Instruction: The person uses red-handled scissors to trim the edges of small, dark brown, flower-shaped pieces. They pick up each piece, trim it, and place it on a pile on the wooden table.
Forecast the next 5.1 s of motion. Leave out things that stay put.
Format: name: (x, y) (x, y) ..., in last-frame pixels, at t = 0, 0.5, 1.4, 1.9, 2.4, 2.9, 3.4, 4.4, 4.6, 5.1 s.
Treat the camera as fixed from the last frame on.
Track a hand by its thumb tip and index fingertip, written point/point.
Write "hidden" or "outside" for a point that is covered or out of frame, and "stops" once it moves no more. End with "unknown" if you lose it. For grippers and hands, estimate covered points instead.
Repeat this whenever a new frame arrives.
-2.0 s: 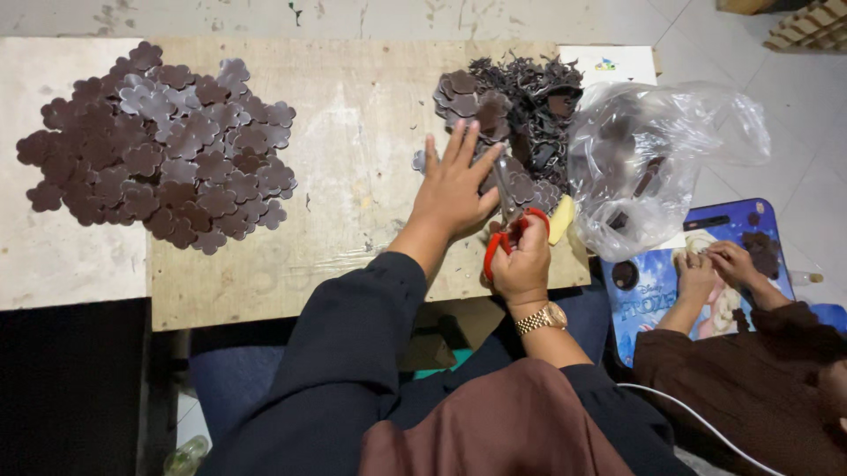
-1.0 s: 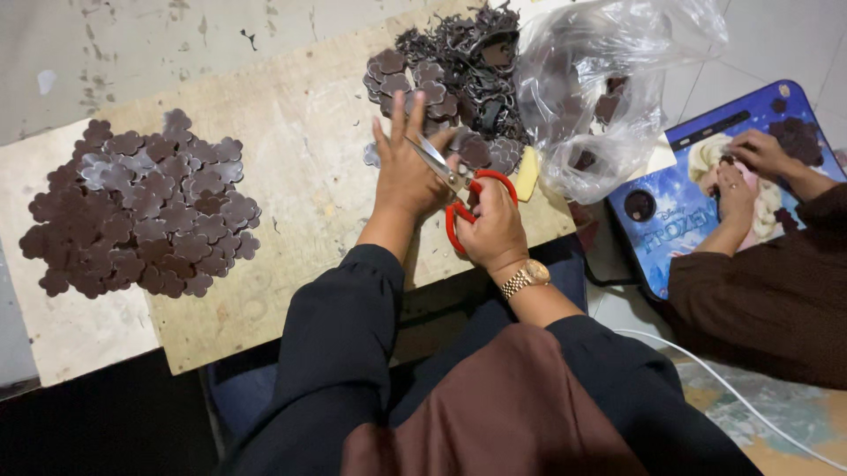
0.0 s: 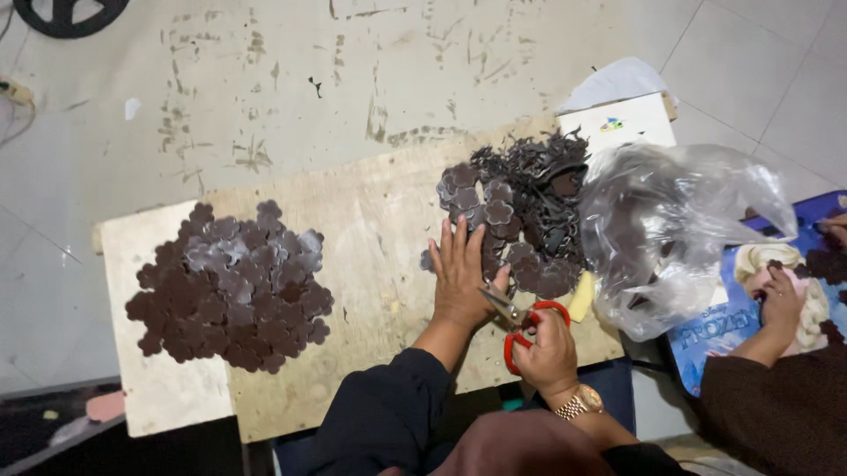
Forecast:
red-handled scissors: (520, 319) (513, 323) (543, 297) (536, 288) (530, 286) (530, 280) (538, 307) (504, 377) (503, 387) (505, 389)
dark brown flower-shaped piece: (427, 260) (427, 260) (435, 254) (433, 263) (459, 285) (469, 323) (483, 379) (459, 380) (459, 393) (461, 423)
left hand: (503, 271)/(477, 227) (502, 275)/(478, 231) (448, 251)/(419, 217) (446, 242)/(425, 222) (453, 260)/(452, 266) (454, 295)/(454, 298) (463, 352)/(468, 367) (459, 340)/(458, 333) (461, 349)/(456, 348) (465, 369)/(462, 370)
right hand: (514, 332)/(527, 310) (509, 325)/(524, 302) (520, 287)/(543, 276) (509, 284)/(535, 271) (509, 284)/(533, 269) (508, 289)/(529, 273) (500, 332)/(511, 320) (514, 418)/(474, 381) (517, 431)/(475, 394) (514, 429)/(483, 409)

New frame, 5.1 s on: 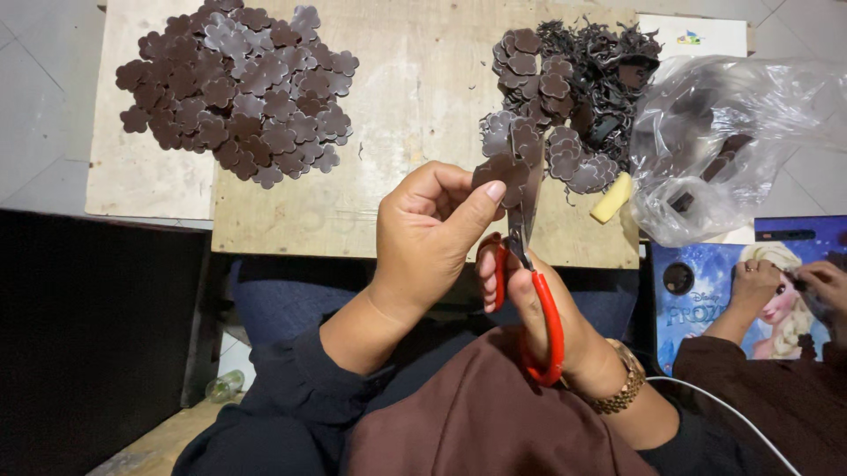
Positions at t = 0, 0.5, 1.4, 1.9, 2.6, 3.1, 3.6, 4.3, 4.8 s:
dark brown flower-shaped piece: (500, 181) (496, 181) (486, 181) (497, 191) (496, 202) (488, 198) (505, 212) stops
left hand: (491, 193)/(484, 200) (489, 194)/(479, 195) (480, 191)/(474, 186) (487, 197)/(480, 195) (495, 214)/(486, 215) (492, 205)/(486, 197) (506, 213)/(501, 218) stops
right hand: (522, 277)/(481, 276) (523, 272)/(493, 288) (515, 279)/(496, 290) (519, 278)/(490, 284) (525, 289)/(483, 285) (524, 282)/(485, 287) (538, 291)/(476, 269) (530, 272)/(500, 295) (529, 274)/(494, 288)

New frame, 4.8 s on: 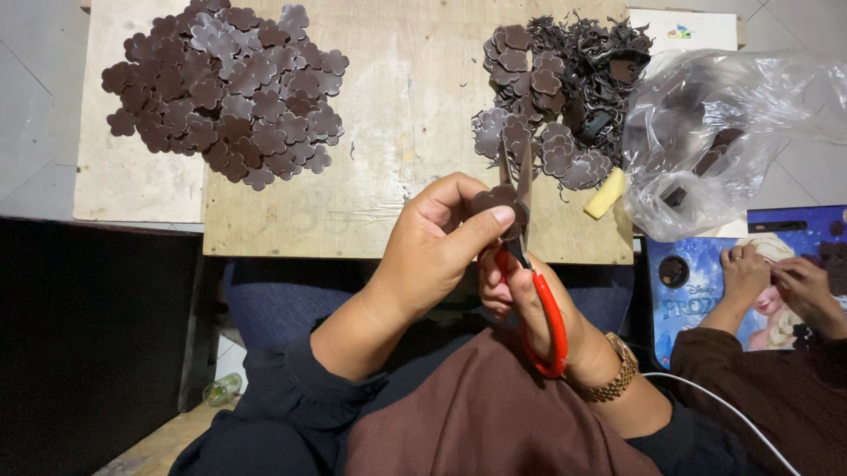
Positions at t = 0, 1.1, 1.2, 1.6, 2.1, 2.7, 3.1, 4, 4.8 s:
red-handled scissors: (516, 247) (511, 244) (509, 244) (505, 245) (506, 246) (500, 247) stops
dark brown flower-shaped piece: (500, 212) (493, 206) (488, 206) (477, 209) (485, 212) (462, 204) (454, 201) (464, 191) (464, 183)
left hand: (504, 214)/(498, 219) (485, 193)/(489, 196) (484, 193)/(488, 195) (476, 197)/(478, 199) (481, 200)/(485, 202) (467, 194)/(470, 199) (463, 191)/(466, 199) (475, 199)/(481, 197) (467, 186)/(475, 192)
right hand: (523, 272)/(489, 286) (516, 271)/(488, 286) (514, 269)/(488, 285) (509, 275)/(486, 288) (516, 272)/(483, 285) (508, 281)/(487, 295) (501, 280)/(488, 298) (505, 271)/(486, 286) (501, 271)/(486, 289)

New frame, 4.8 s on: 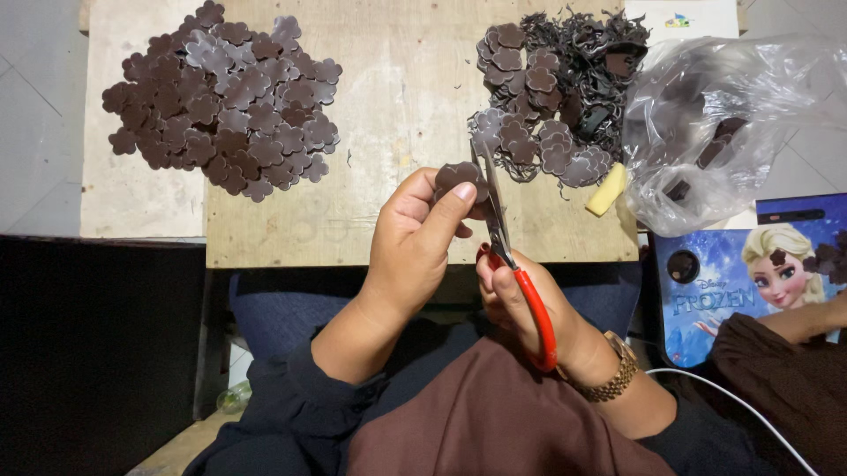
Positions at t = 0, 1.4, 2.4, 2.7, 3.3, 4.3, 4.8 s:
dark brown flower-shaped piece: (461, 186) (464, 202) (466, 198) (467, 196) (458, 194) (466, 202) (472, 202)
left hand: (464, 190)/(472, 195) (471, 208)/(475, 211) (472, 204)/(476, 207) (473, 204)/(476, 206) (467, 204)/(470, 205) (472, 212)/(475, 216) (475, 209)/(466, 203)
right hand: (501, 274)/(489, 291) (513, 288)/(482, 294) (515, 289)/(479, 297) (512, 279)/(486, 297) (512, 285)/(493, 302) (512, 285)/(484, 296) (517, 290)/(477, 293)

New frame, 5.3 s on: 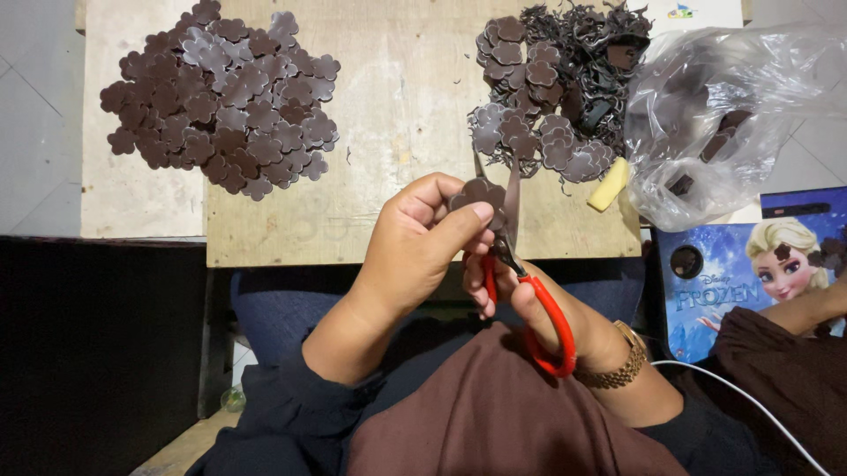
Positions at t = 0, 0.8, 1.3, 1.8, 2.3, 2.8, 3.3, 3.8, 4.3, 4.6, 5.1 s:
red-handled scissors: (504, 251) (546, 223) (550, 219) (563, 224) (533, 248) (524, 252) (527, 252) (524, 243) (516, 240) stops
dark brown flower-shaped piece: (479, 205) (537, 179) (538, 176) (558, 178) (517, 199) (505, 208) (512, 211) (512, 202) (498, 200) stops
right hand: (528, 290)/(470, 289) (571, 247)/(509, 262) (572, 242)/(513, 261) (584, 249)/(512, 261) (556, 286)/(485, 281) (544, 295)/(476, 269) (549, 293)/(477, 275) (534, 273)/(492, 284) (526, 270)/(492, 282) stops

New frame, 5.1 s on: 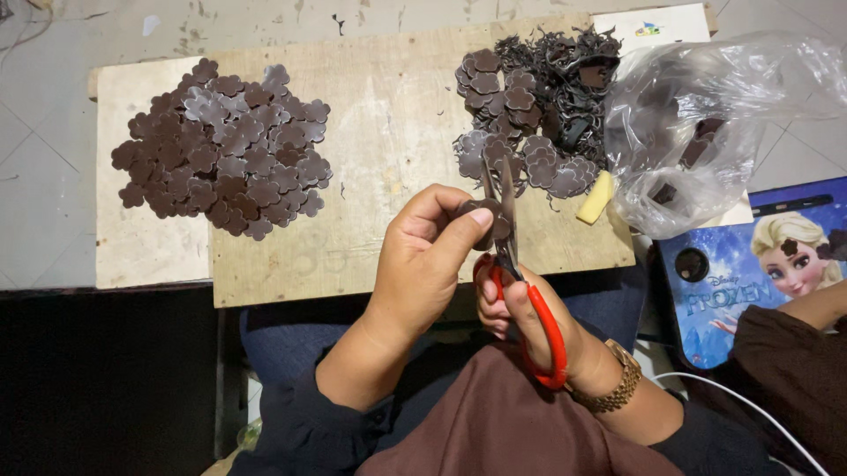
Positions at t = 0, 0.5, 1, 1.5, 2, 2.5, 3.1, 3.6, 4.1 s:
dark brown flower-shaped piece: (483, 222) (471, 219) (463, 209) (452, 201) (456, 197) (461, 207) (465, 212) (462, 212) (457, 210)
left hand: (482, 216)/(482, 218) (473, 212)/(474, 215) (466, 202)/(467, 206) (462, 196)/(463, 195) (465, 202)/(466, 204) (473, 211)/(472, 213) (475, 215)/(475, 217) stops

